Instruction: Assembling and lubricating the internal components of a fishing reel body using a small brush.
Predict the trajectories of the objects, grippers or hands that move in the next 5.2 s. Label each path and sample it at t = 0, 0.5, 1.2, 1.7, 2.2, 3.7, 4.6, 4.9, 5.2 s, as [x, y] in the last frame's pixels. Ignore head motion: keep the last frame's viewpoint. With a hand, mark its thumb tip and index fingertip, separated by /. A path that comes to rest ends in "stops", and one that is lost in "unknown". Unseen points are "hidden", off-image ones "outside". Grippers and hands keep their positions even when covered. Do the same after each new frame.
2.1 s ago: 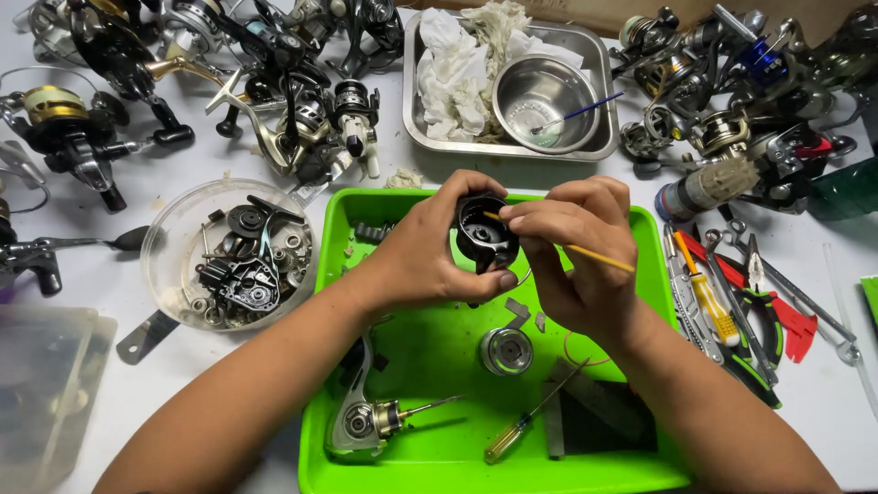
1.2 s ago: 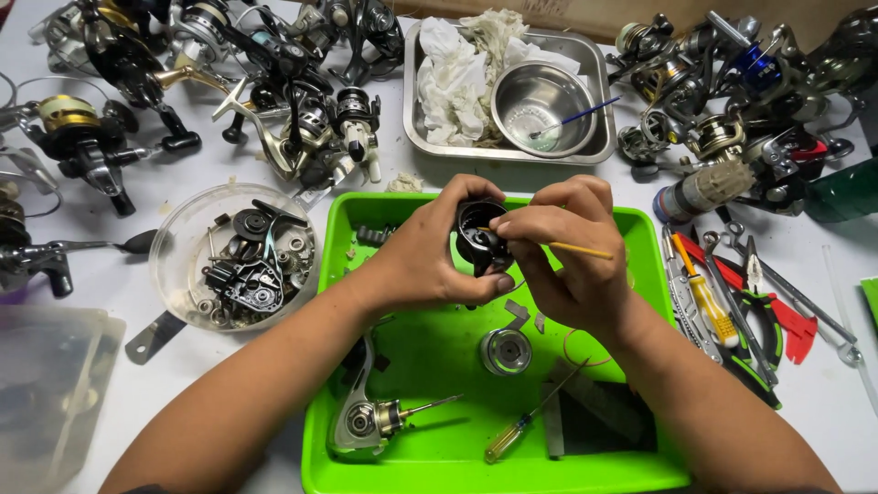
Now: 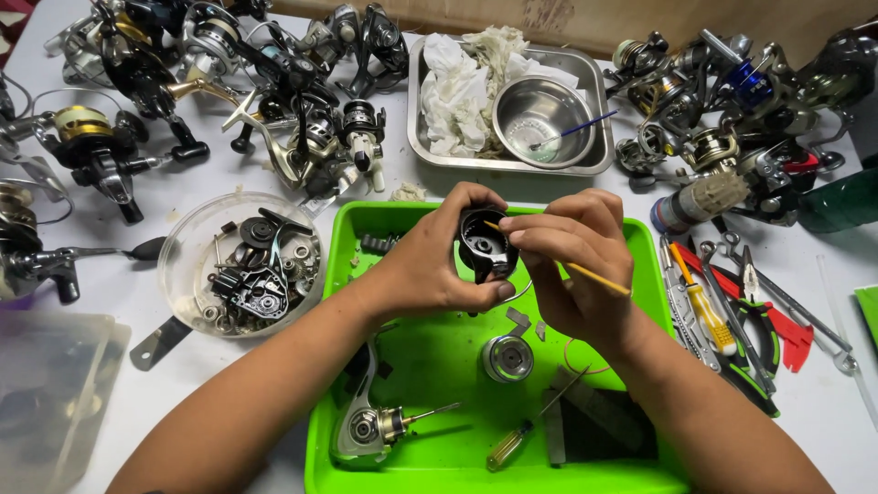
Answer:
small yellow-handled brush: [557, 259] [546, 256] [552, 257] [549, 261] [539, 269] [534, 271] [532, 261] stops
right hand: [523, 243]/[511, 241] [513, 243]/[501, 244] [518, 248]/[506, 245] [514, 251]/[503, 248] [504, 258]/[493, 252] [500, 257]/[487, 250] [501, 247]/[485, 242] stops

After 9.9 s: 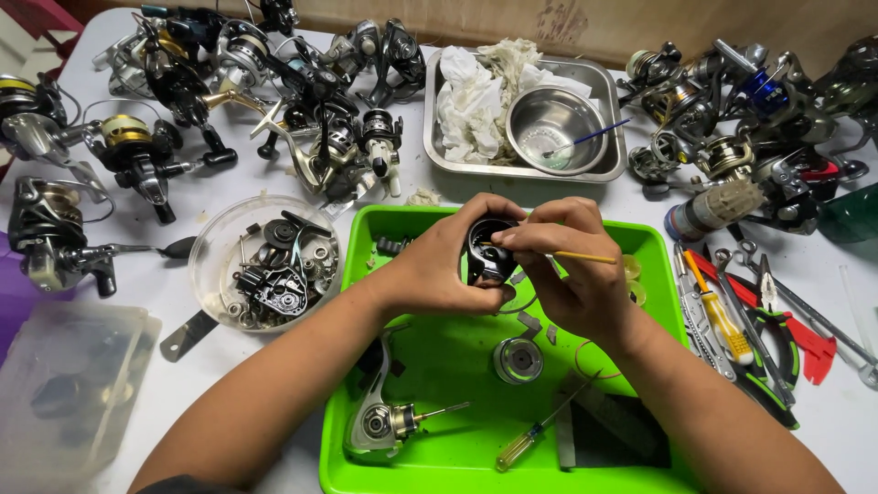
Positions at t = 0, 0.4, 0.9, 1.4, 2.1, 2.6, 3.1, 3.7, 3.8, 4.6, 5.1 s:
black fishing reel rotor: [491, 250] [491, 251] [492, 249] [493, 247] [495, 226] [491, 229] [490, 230] [490, 234] stops
small yellow-handled brush: [549, 252] [550, 258] [554, 259] [562, 250] [568, 243] [567, 236] [555, 238] [556, 240] [549, 242] [557, 243] [551, 249]
left hand: [504, 293]/[519, 213] [501, 290]/[520, 214] [503, 293]/[522, 215] [503, 293]/[515, 212] [507, 262]/[514, 177] [513, 261]/[513, 183] [511, 258]/[503, 171] [510, 270]/[505, 185] [509, 267]/[506, 183] [510, 267]/[512, 185] [512, 266]/[514, 184]
right hand: [519, 245]/[505, 245] [518, 249]/[506, 247] [520, 246]/[511, 246] [529, 242]/[517, 241] [529, 229]/[518, 229] [537, 229]/[525, 225] [525, 226]/[515, 223] [526, 229]/[515, 227] [519, 230]/[510, 232] [524, 232]/[514, 234] [515, 240]/[506, 238]

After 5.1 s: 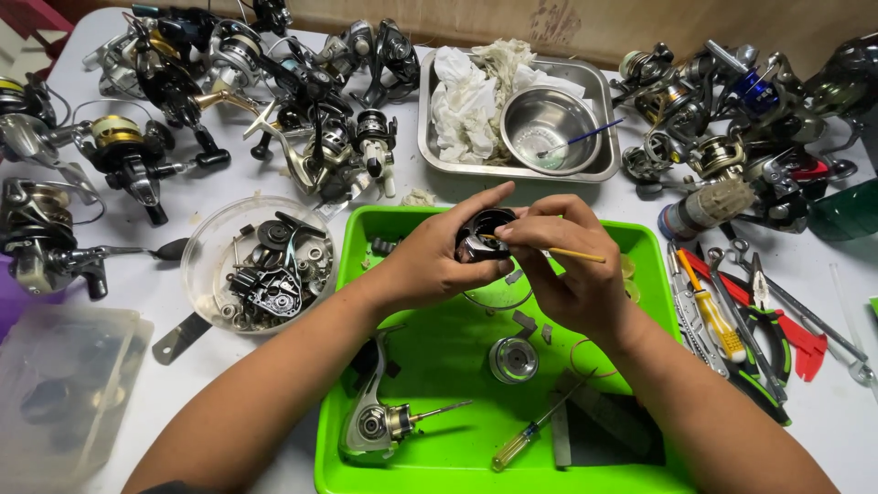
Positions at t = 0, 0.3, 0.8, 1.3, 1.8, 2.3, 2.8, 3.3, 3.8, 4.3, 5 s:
left hand: [507, 265]/[509, 183] [504, 264]/[508, 183] [506, 265]/[510, 184] [506, 266]/[511, 187] [507, 270]/[512, 190] [504, 264]/[510, 184] [506, 264]/[510, 186] [505, 266]/[510, 187] [505, 260]/[509, 191] [509, 273]/[515, 203] [507, 265]/[512, 204]

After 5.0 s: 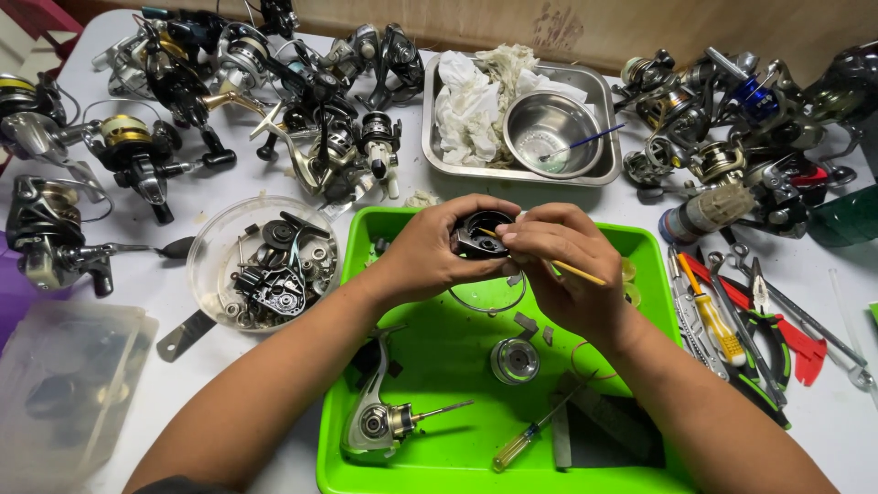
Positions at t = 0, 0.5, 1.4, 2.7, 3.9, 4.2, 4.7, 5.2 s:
black fishing reel rotor: [483, 237] [487, 241] [489, 243] [488, 248] [491, 252] [489, 252] [490, 254] [492, 242]
left hand: [510, 266]/[515, 205] [511, 277]/[520, 213] [515, 285]/[523, 215] [516, 290]/[525, 217] [516, 296]/[527, 222] [517, 297]/[528, 223] [514, 301]/[526, 225] [509, 281]/[518, 204]
right hand: [512, 243]/[501, 242] [513, 245]/[503, 245] [521, 243]/[509, 243] [519, 250]/[509, 248] [524, 251]/[517, 252] [523, 254]/[513, 252] [523, 254]/[515, 254] [517, 253]/[505, 251]

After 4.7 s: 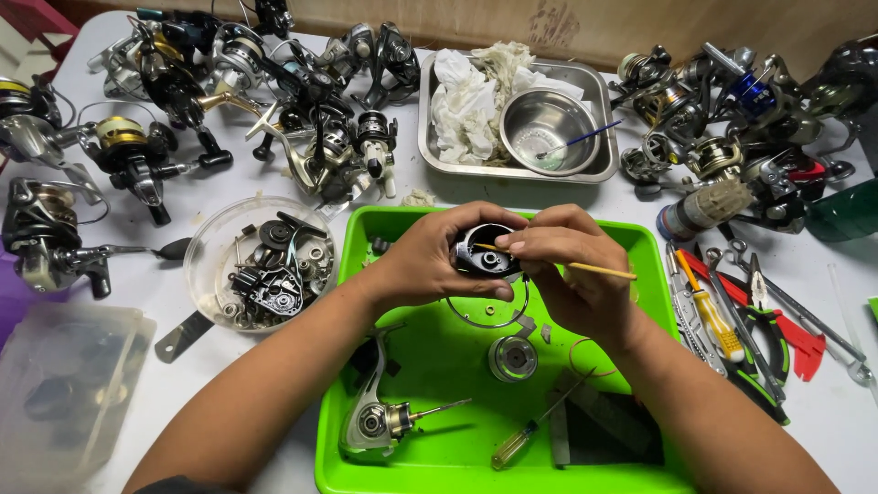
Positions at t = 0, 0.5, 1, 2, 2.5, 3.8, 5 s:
small yellow-handled brush: [556, 262] [546, 263] [540, 269] [540, 273] [539, 261] [535, 258] [535, 273]
left hand: [511, 299]/[522, 223] [505, 280]/[513, 202] [508, 289]/[522, 196] [509, 299]/[520, 192] [508, 282]/[501, 192] [508, 285]/[500, 163] [506, 288]/[501, 163]

